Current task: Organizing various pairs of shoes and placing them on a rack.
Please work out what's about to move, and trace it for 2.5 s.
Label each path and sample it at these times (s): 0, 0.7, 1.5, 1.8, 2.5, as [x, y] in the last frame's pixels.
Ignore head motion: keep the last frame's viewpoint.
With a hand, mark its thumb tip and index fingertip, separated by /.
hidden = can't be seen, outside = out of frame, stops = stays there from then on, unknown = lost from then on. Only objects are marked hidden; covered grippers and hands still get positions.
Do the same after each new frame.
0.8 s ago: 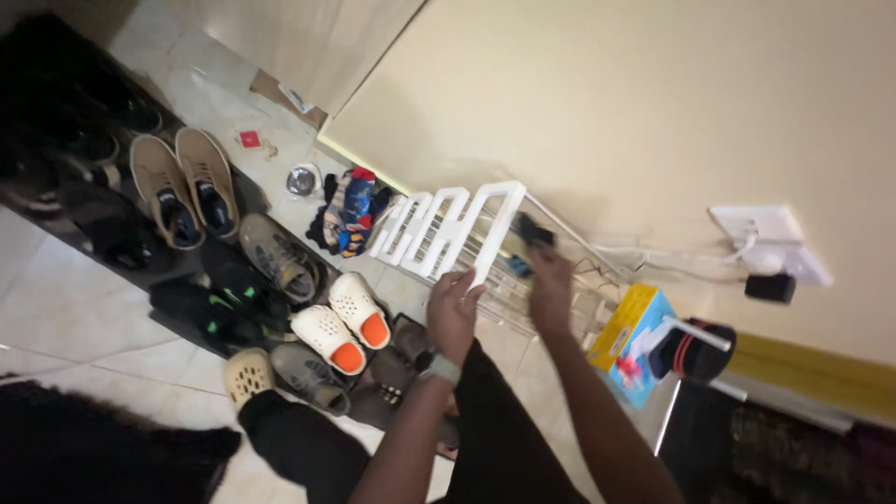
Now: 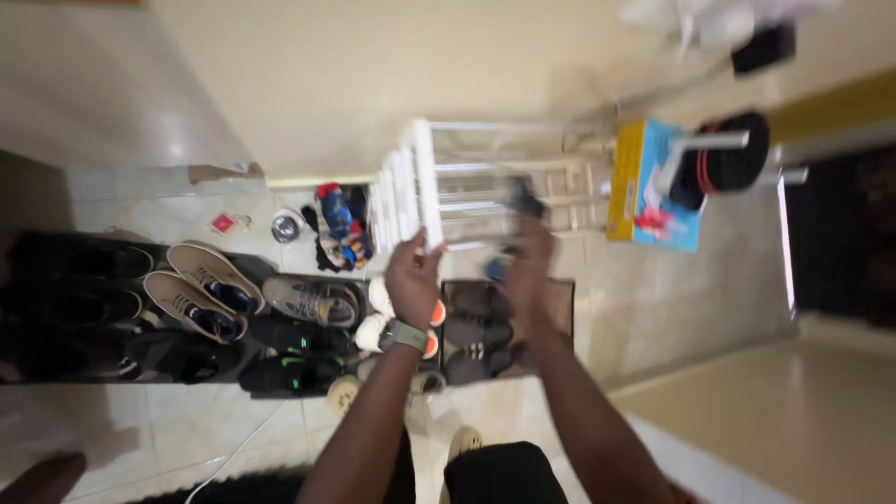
white shoe rack with metal bars: [497, 189] [493, 199] [481, 245] [513, 243] [598, 238]
dark socks with blue and yellow pattern: [515, 224] [531, 214] [596, 257] [553, 299] [675, 212]
left hand: [445, 249]/[425, 229] [428, 237]/[418, 230] [415, 246]/[415, 228] [450, 237]/[440, 219] [582, 256]/[589, 238]
right hand: [517, 246]/[518, 224] [522, 245]/[527, 229] [610, 258]/[613, 254] [565, 284]/[565, 280] [682, 217]/[693, 197]

